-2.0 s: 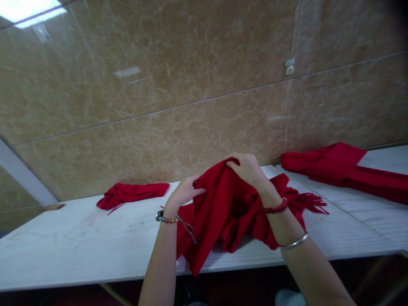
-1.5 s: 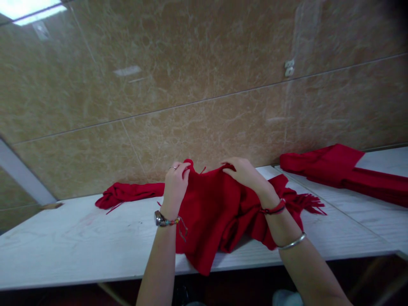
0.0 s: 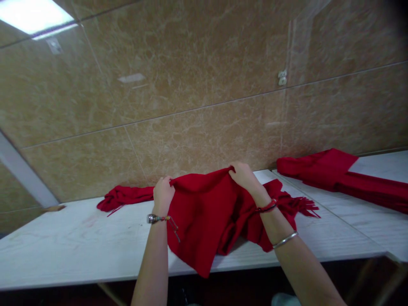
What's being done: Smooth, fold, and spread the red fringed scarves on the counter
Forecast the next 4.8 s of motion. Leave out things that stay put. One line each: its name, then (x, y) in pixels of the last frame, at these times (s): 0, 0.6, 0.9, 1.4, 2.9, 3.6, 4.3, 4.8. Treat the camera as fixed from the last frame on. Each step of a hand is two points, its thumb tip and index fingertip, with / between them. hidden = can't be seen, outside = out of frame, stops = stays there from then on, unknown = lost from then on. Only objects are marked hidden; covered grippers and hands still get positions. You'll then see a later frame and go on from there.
red fringed scarf: (220, 212) (229, 216) (229, 217) (229, 211) (227, 219) stops
left hand: (172, 188)/(175, 183) (210, 190)/(213, 188) (203, 179)/(206, 180) (200, 188)/(201, 189) (202, 181)/(205, 178) (203, 186)/(207, 185) (196, 186)/(201, 184) (200, 187)/(205, 184)
right hand: (232, 172)/(227, 171) (231, 176)/(220, 171) (226, 190)/(215, 174) (231, 167)/(227, 163) (211, 176)/(205, 176) (228, 167)/(216, 167) (226, 180)/(214, 175) (223, 174)/(214, 174)

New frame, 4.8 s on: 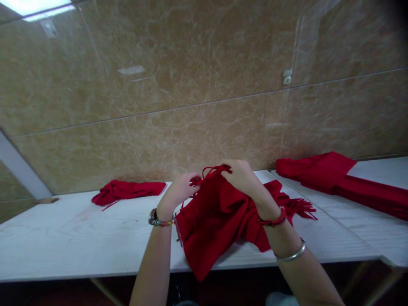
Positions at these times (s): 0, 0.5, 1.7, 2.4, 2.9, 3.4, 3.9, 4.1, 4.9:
red fringed scarf: (223, 216) (227, 222) (234, 210) (235, 209) (233, 215) (236, 212) (238, 215) (240, 212) (240, 210)
left hand: (198, 184)/(203, 182) (198, 187)/(204, 187) (205, 186)/(207, 181) (214, 195)/(212, 174) (213, 170)/(214, 174) (217, 178)/(215, 180) (211, 171)/(215, 174) (215, 180)/(214, 183) (206, 180)/(204, 185)
right hand: (222, 172)/(214, 171) (223, 186)/(215, 186) (248, 158)/(241, 156) (234, 160)/(231, 157) (220, 174)/(216, 166) (232, 166)/(222, 167) (222, 178)/(215, 168) (232, 166)/(224, 168) (225, 173)/(219, 173)

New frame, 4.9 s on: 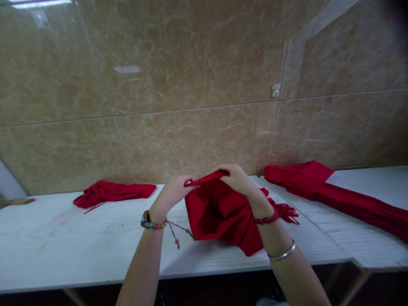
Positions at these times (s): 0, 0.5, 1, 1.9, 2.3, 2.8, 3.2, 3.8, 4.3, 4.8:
red fringed scarf: (228, 214) (229, 206) (230, 213) (224, 219) (228, 198) (207, 221) (207, 231) (212, 226) (214, 229) (219, 223)
left hand: (197, 183)/(195, 188) (144, 175)/(144, 177) (223, 202)/(218, 185) (197, 177)/(200, 180) (175, 178)/(183, 171) (155, 185)/(161, 181) (187, 184)/(189, 187) (180, 183)/(187, 179) (189, 183)/(189, 182) (175, 183)/(179, 185)
right hand: (216, 177)/(210, 177) (269, 149)/(268, 150) (236, 157)/(235, 156) (210, 187)/(202, 178) (253, 156)/(247, 152) (263, 165)/(262, 167) (201, 189)/(197, 177) (220, 169)/(215, 169) (218, 179)/(216, 166) (236, 164)/(229, 162)

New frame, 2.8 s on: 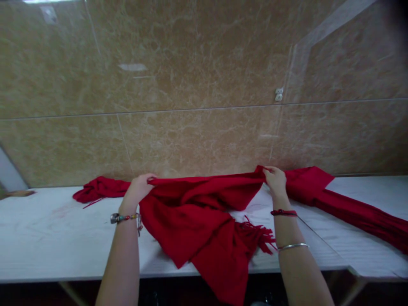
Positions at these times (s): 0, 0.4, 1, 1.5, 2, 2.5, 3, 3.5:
red fringed scarf: (204, 223) (204, 232) (209, 228) (211, 230) (216, 225) (221, 227) (196, 196) (193, 206)
left hand: (153, 184)/(160, 180) (185, 184)/(187, 187) (179, 183)/(186, 179) (188, 183)/(188, 183) (174, 183)/(178, 185) (204, 193)/(207, 186) (142, 182)/(148, 175) (163, 178)/(167, 170)
right hand: (263, 169)/(261, 171) (199, 190)/(196, 178) (219, 171)/(214, 171) (217, 181)/(216, 168) (236, 167)/(229, 164) (237, 166)/(230, 164) (264, 172)/(261, 172) (201, 196)/(196, 192)

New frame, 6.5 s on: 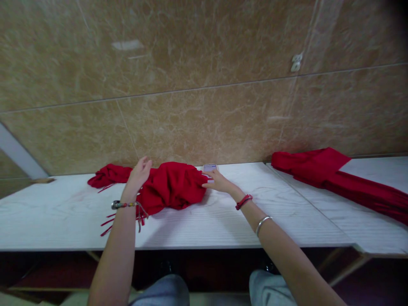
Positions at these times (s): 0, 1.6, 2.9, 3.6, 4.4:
red fringed scarf: (169, 187) (187, 187) (185, 194) (191, 195) (207, 181)
left hand: (153, 162)/(151, 157) (186, 196)/(190, 172) (187, 199)/(192, 186) (197, 191)/(212, 185) (166, 153)/(170, 154)

